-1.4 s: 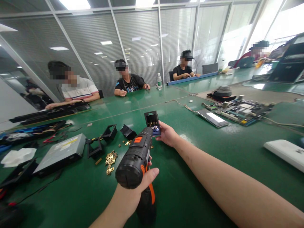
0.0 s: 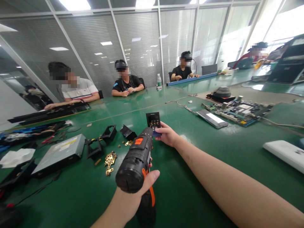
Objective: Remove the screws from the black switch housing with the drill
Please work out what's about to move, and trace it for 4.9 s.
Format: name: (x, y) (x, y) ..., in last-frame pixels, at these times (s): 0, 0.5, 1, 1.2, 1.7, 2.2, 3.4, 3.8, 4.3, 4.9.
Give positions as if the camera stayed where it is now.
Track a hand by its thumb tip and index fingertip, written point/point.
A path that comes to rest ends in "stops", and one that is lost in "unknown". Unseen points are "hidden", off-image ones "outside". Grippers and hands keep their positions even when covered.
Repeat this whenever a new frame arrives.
right hand: (155, 131)/(153, 125) (155, 136)/(154, 126) (155, 133)/(154, 125) (154, 131)/(154, 125) (154, 130)/(154, 125) (153, 131)/(154, 125) (159, 120)/(155, 124) (158, 123)/(155, 124) stops

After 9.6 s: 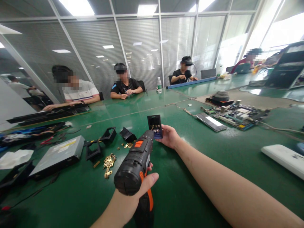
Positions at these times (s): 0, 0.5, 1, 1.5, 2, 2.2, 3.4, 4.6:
black and orange cordless drill: (136, 165) (136, 165) (136, 165) (135, 165) (137, 165) (136, 165) (146, 175) (139, 167)
left hand: (156, 172)/(151, 168) (155, 173)/(151, 168) (155, 173)/(150, 167) (156, 173)/(150, 169) (155, 173)/(150, 167) (155, 173)/(150, 168) (164, 184)/(160, 175) (159, 175)/(154, 165)
right hand: (160, 127)/(157, 127) (162, 128)/(158, 126) (160, 127)/(157, 126) (161, 127)/(158, 127) (160, 127)/(157, 127) (161, 126)/(157, 127) (159, 131)/(161, 122) (155, 130)/(157, 125)

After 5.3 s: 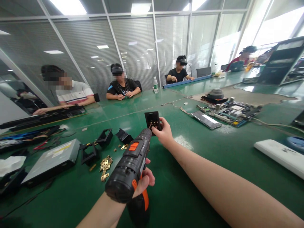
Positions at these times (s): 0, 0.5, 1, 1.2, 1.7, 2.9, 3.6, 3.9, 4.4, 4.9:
left hand: (153, 177)/(149, 163) (153, 174)/(147, 166) (152, 174)/(148, 173) (151, 174)/(149, 176) (153, 176)/(150, 186) (152, 175)/(149, 190) (152, 175)/(147, 172) (152, 175)/(149, 174) (153, 175)/(148, 171) (152, 174)/(147, 170)
right hand: (151, 129)/(154, 122) (145, 137)/(151, 122) (145, 138)/(151, 120) (144, 138)/(150, 121) (144, 138)/(150, 122) (145, 137)/(149, 125) (149, 137)/(150, 124) (150, 137)/(150, 124) stops

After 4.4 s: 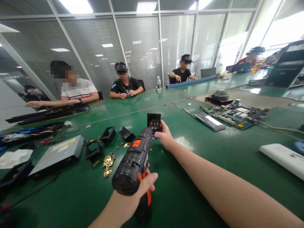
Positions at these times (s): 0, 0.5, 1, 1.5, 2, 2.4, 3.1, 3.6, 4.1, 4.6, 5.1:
left hand: (156, 173)/(151, 170) (156, 172)/(151, 168) (155, 171)/(150, 168) (156, 170)/(151, 166) (156, 170)/(150, 166) (157, 171)/(150, 167) (156, 170)/(150, 165) (155, 171)/(149, 167) (155, 170)/(150, 166) (154, 169)/(148, 164) (156, 172)/(150, 167)
right hand: (155, 135)/(154, 124) (155, 135)/(155, 125) (156, 134)/(156, 125) (156, 134)/(155, 126) (153, 134)/(154, 125) (153, 130)/(154, 125) (155, 128)/(154, 126) (155, 128)/(154, 126) (151, 130)/(153, 128) (154, 128)/(155, 125) (154, 126)/(155, 123)

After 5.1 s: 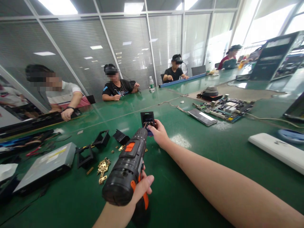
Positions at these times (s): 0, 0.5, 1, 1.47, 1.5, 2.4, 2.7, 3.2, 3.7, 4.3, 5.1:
right hand: (148, 126)/(150, 123) (149, 124)/(150, 121) (148, 125)/(150, 121) (145, 131)/(149, 122) (144, 131)/(149, 122) (146, 128)/(149, 123) (147, 128)/(149, 123) stops

